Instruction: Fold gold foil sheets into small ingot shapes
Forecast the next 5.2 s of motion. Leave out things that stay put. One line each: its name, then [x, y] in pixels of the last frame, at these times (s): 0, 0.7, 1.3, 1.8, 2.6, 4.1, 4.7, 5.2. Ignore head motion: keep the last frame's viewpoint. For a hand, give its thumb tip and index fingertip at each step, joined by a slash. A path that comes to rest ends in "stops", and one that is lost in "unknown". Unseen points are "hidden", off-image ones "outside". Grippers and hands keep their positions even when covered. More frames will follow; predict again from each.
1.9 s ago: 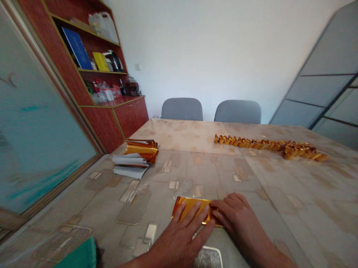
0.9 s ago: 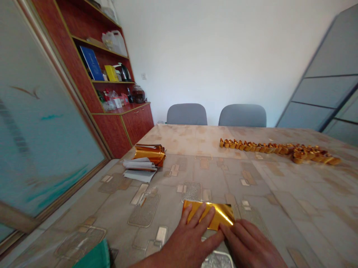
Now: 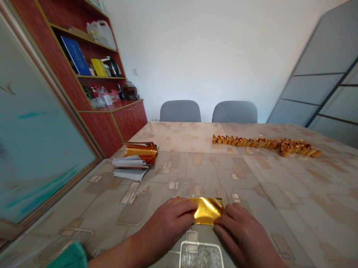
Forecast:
gold foil sheet: [201, 211] [202, 213] [201, 211] [202, 211] [198, 211] [219, 233] [213, 224] [213, 210]
left hand: [195, 221]/[198, 222] [197, 223]/[200, 223] [194, 228]/[201, 223] [197, 258]/[207, 228] [175, 224]/[182, 219] [195, 229]/[199, 244] [201, 210]/[203, 227] [194, 197]/[197, 208]
right hand: [218, 223]/[217, 231] [217, 207]/[217, 211] [217, 208]/[213, 209] [218, 206]/[213, 206] [215, 231]/[210, 234] [225, 197]/[219, 196] [215, 203]/[227, 221] [223, 187]/[228, 202]

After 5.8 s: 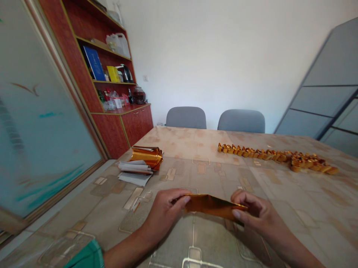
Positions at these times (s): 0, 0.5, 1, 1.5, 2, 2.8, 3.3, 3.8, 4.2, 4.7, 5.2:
gold foil sheet: [214, 205] [214, 222] [219, 235] [219, 233] [225, 232] [222, 223] [221, 221] [221, 221] [221, 221] [222, 219] [221, 218]
left hand: [188, 197]/[193, 202] [212, 236]/[215, 229] outside/[220, 245] [206, 234]/[212, 234] [212, 246]/[207, 247] [196, 231]/[197, 236] [198, 229]/[196, 233] [192, 226]/[195, 231] [194, 228]/[194, 231] [216, 244]/[211, 247] [213, 248]/[213, 244]
right hand: [232, 208]/[237, 212] [229, 236]/[228, 245] [239, 251]/[237, 260] [244, 233]/[242, 241] [247, 212]/[239, 217] [218, 240]/[220, 247] [218, 235]/[215, 245] [217, 236]/[213, 243] [217, 237]/[213, 242] [217, 236]/[215, 241] [219, 236]/[216, 242]

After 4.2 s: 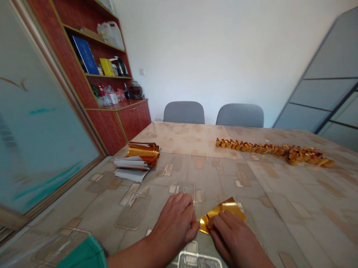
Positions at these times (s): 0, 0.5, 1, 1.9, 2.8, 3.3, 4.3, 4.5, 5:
gold foil sheet: [218, 214] [219, 212] [218, 211] [218, 217] [210, 222] [204, 230] [202, 228] [203, 227] [209, 222]
left hand: [191, 221]/[191, 224] [212, 237]/[208, 239] [209, 240]/[210, 236] [200, 246]/[202, 238] [202, 262]/[207, 235] [200, 250]/[211, 243] [199, 245]/[204, 239] [199, 245]/[204, 237] outside/[208, 227]
right hand: [214, 229]/[210, 234] [214, 228]/[212, 234] [216, 229]/[213, 234] [222, 230]/[215, 234] [223, 226]/[222, 236] [210, 221]/[210, 228] [211, 220]/[208, 225] [211, 222]/[208, 225] [229, 248]/[218, 244]

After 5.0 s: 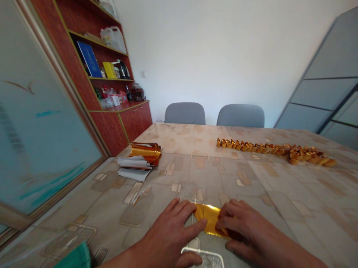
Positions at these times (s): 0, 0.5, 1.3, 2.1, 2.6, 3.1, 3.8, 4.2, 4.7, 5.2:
gold foil sheet: [210, 220] [211, 218] [215, 224] [211, 254] [213, 260] [211, 260] [209, 258] [202, 253] [197, 232] [207, 245]
left hand: outside/[209, 224] [209, 252]/[210, 226] [202, 237]/[206, 224] outside outside/[210, 263] outside outside/[202, 262] [193, 247]/[195, 247] [189, 230]/[192, 228] [190, 255]/[204, 254]
right hand: [230, 245]/[219, 240] [230, 245]/[220, 239] [231, 231]/[225, 230] outside [206, 230]/[207, 233] [204, 223]/[206, 227] [205, 221]/[207, 224] [206, 241]/[201, 235] [211, 216]/[218, 220] [213, 219]/[213, 219]

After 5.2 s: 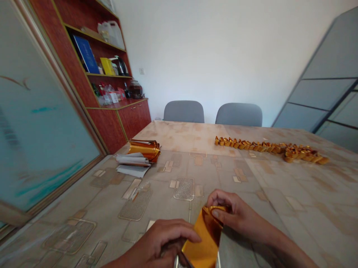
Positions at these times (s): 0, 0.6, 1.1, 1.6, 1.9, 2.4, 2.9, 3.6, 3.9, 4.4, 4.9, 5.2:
gold foil sheet: [204, 237] [199, 222] [199, 226] [197, 220] [192, 222] [199, 219] [205, 215] [198, 224] [193, 226] [196, 222] [195, 222] [199, 219]
left hand: [187, 246]/[200, 245] [196, 245]/[199, 250] [194, 241]/[192, 248] [180, 235]/[184, 234] [180, 221]/[178, 228] [189, 216]/[184, 208] [190, 211]/[187, 201] [191, 244]/[208, 208] [180, 238]/[205, 207] [183, 212]/[198, 196] [184, 209]/[190, 213] [190, 219]/[192, 226]
right hand: [210, 213]/[210, 213] [214, 213]/[213, 224] [213, 230]/[209, 238] [199, 241]/[200, 248] [200, 237]/[198, 233] [206, 212]/[201, 199] [207, 209]/[214, 210] [213, 202]/[210, 191] [213, 213]/[207, 211] [208, 230]/[206, 234] [207, 236]/[209, 244] [213, 230]/[209, 238]

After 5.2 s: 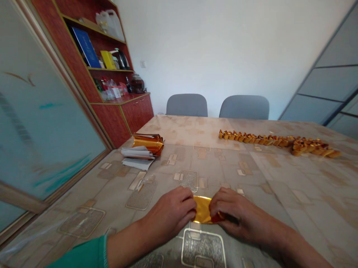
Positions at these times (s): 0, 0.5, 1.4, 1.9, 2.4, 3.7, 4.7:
gold foil sheet: [203, 210] [204, 217] [202, 214] [200, 229] [198, 225] [198, 221] [201, 219]
left hand: [195, 210]/[196, 216] [198, 211]/[196, 217] [202, 214]/[206, 220] [202, 216]/[205, 220] [198, 217]/[198, 223] [189, 267]/[199, 253] [198, 250]/[199, 246]
right hand: [217, 220]/[213, 228] [218, 234]/[208, 233] [202, 237]/[207, 246] [212, 265]/[202, 259] [203, 233]/[202, 232] [195, 231]/[202, 236] [206, 223]/[207, 230]

